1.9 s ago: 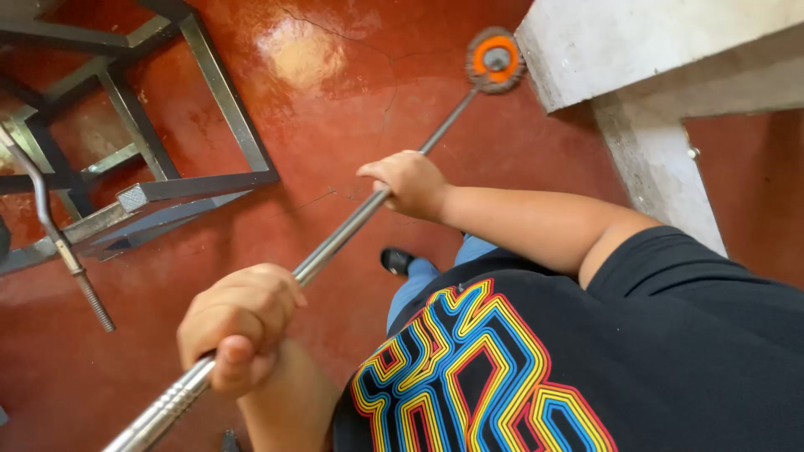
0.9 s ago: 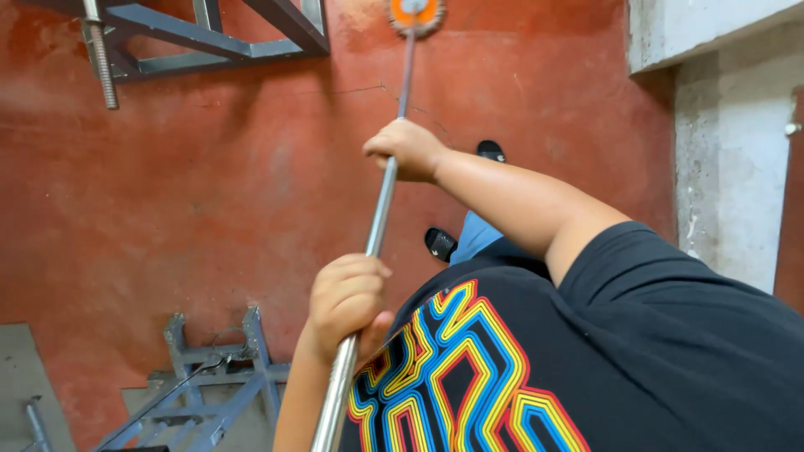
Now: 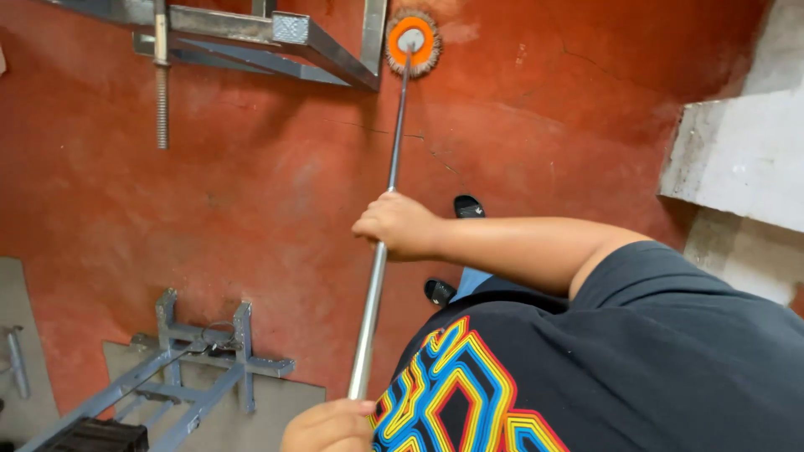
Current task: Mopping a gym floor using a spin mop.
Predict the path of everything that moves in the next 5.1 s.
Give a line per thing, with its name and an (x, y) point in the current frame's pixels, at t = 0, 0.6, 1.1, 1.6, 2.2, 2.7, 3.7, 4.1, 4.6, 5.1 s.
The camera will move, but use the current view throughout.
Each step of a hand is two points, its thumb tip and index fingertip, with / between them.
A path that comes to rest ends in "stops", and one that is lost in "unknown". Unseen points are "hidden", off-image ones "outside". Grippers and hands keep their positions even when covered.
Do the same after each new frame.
spin mop with steel handle and orange head: (383, 239) (389, 130) (361, 414) (400, 326) (306, 299) (455, 350) (539, 343) (513, 322) (482, 305) (468, 302)
left hand: (374, 433)/(367, 431) (391, 228)/(387, 239) outside outside outside unknown
right hand: (372, 236)/(362, 231) (392, 107)/(380, 94) (361, 361)/(353, 357) (403, 248)/(389, 236) (308, 266)/(299, 216) (432, 350)/(443, 357) outside outside outside outside

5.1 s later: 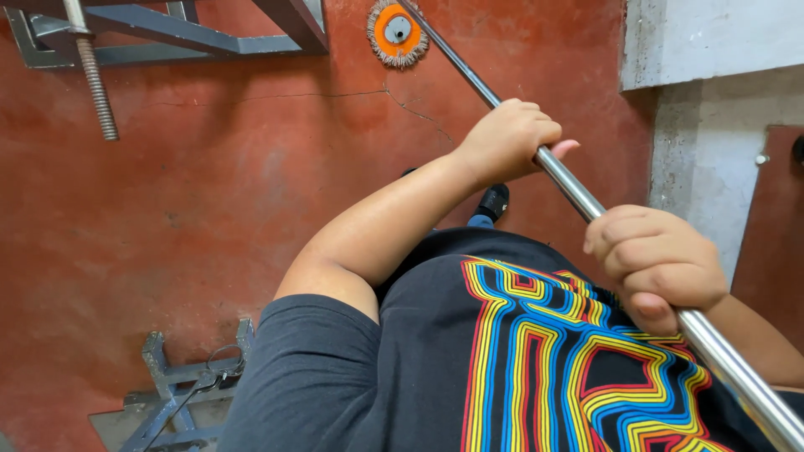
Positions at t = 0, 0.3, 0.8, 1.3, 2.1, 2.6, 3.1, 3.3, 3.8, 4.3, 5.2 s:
spin mop with steel handle and orange head: (543, 156) (550, 168) (541, 158) (541, 156) (513, 115) (549, 124) (509, 196) (525, 230) (538, 278) (453, 259) (406, 225)
left hand: (570, 145)/(538, 150) (576, 158)/(544, 164) (565, 151)/(535, 157) (563, 147)/(534, 154) (537, 104)/(511, 116) (577, 113)/(547, 126) (547, 183)/(524, 188) (540, 207)/(530, 210) (551, 261)/(550, 255) (480, 243)/(480, 244) (436, 208)/(427, 214)
right hand: (628, 294)/(628, 302) (650, 296)/(645, 308) (642, 272)/(633, 289) (639, 265)/(629, 279) (568, 209)/(581, 216) (777, 184)/(739, 202) (609, 345)/(629, 329) (551, 316)/(571, 300) (574, 345)/(576, 337) (466, 327)/(478, 315) (418, 262)/(424, 261)

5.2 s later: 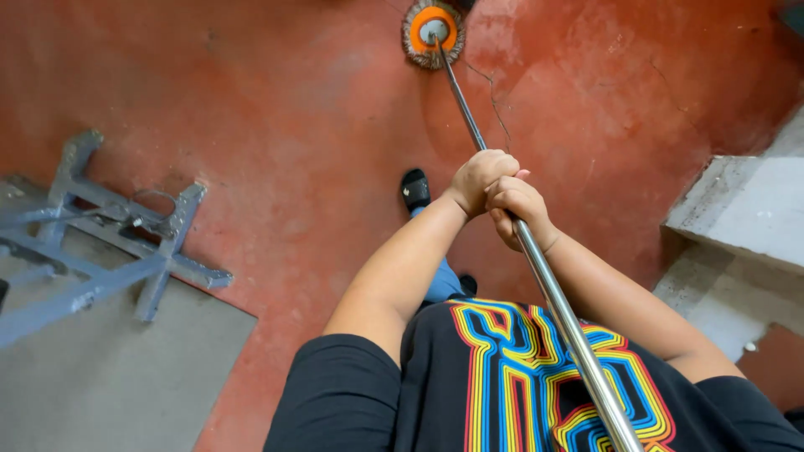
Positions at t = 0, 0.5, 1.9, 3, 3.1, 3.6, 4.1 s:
spin mop with steel handle and orange head: (491, 169) (504, 263) (469, 103) outside (487, 3) (588, 156) (498, 73)
left hand: (526, 176)/(508, 179) (512, 248)/(498, 244) (490, 91)/(476, 103) outside (477, 8)/(477, 10) (578, 154)/(572, 145) (484, 61)/(491, 68)
right hand: (490, 205)/(489, 212) (518, 318)/(507, 292) (482, 129)/(482, 139) outside (517, 11)/(506, 12) (618, 179)/(604, 184) (523, 85)/(513, 90)

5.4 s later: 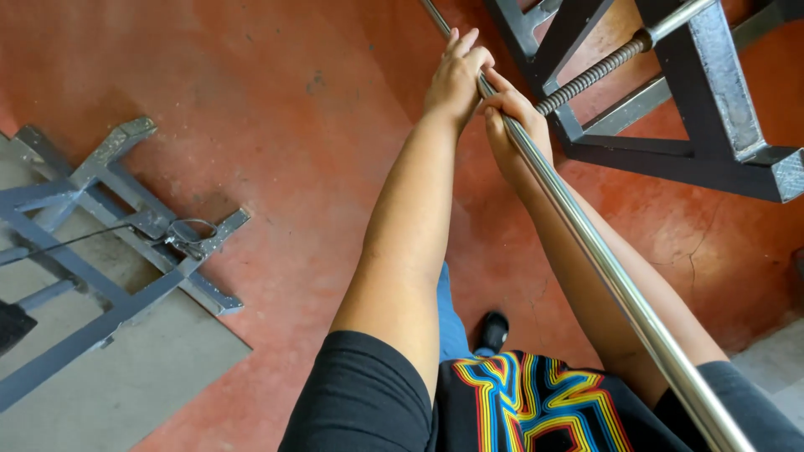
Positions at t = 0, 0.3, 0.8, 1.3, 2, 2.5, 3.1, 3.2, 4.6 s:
spin mop with steel handle and orange head: (482, 83) (495, 131) (607, 331) (624, 415) (469, 297) (424, 171) (364, 49) (382, 94) (309, 99)
left hand: (485, 66)/(487, 73) (499, 109)/(496, 120) (585, 305)/(593, 297) (616, 381)/(608, 372) (473, 263)/(471, 263) (429, 149)/(425, 155) (375, 46)/(374, 48) (390, 82)/(386, 85) (321, 79)/(337, 88)
right hand: (489, 119)/(480, 114) (506, 178)/(501, 169) (622, 394)/(617, 386) outside (470, 347)/(466, 346) (425, 209)/(421, 209) (363, 83)/(360, 84) (378, 128)/(377, 129) (304, 122)/(299, 122)

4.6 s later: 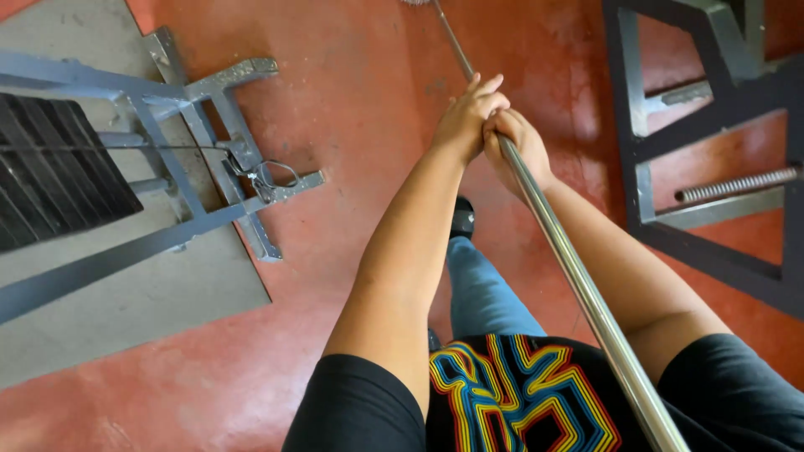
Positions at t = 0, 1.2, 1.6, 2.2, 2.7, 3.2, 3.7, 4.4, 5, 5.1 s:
spin mop with steel handle and orange head: (492, 122) (436, 345) (415, 254) (375, 103) (406, 274) (401, 339) (351, 257) (327, 235) (356, 330) (357, 321)
left hand: (504, 109)/(507, 119) (443, 311)/(447, 308) (419, 239)/(420, 238) (379, 92)/(378, 88) (403, 259)/(404, 251) (400, 308)/(406, 304) (351, 240)/(354, 237) (327, 220)/(332, 218) (359, 304)/(359, 301) (360, 296)/(362, 294)
right hand: (490, 141)/(487, 140) (422, 385)/(423, 382) (407, 278)/(405, 276) (362, 115)/(357, 112) (392, 294)/(392, 288) (389, 375)/(388, 373) (344, 283)/(344, 279) (324, 262)/(320, 259) (344, 363)/(344, 355) (347, 352)/(347, 346)

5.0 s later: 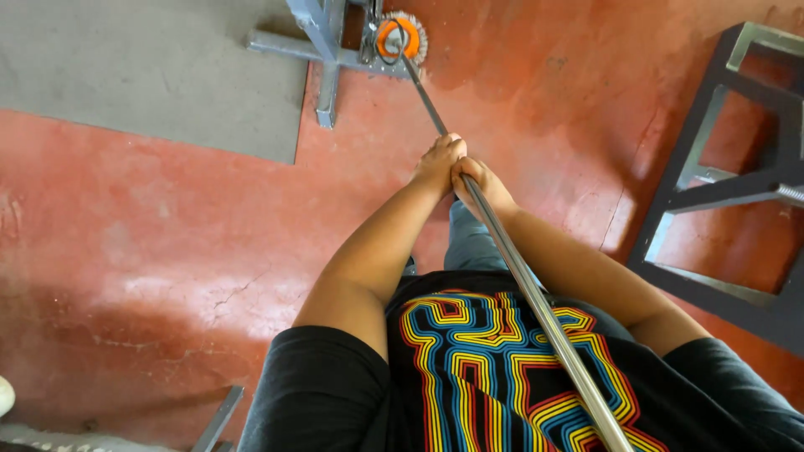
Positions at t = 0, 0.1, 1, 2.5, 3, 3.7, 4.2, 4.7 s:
spin mop with steel handle and orange head: (460, 168) (467, 160) (540, 179) (482, 260) (444, 200) (441, 205) (562, 282) (534, 302)
left hand: (461, 156)/(461, 155) (468, 150)/(468, 149) (529, 172)/(532, 167) (474, 243)/(477, 241) (441, 184)/(439, 182) (443, 199)/(445, 197) (571, 265)/(563, 258) (534, 288)/(531, 291)
right hand: (451, 180)/(453, 175) (460, 171)/(461, 167) (543, 192)/(542, 186) (481, 278)/(480, 276) (442, 215)/(442, 213) (440, 228)/(440, 221) (562, 306)/(562, 302) (527, 321)/(529, 319)

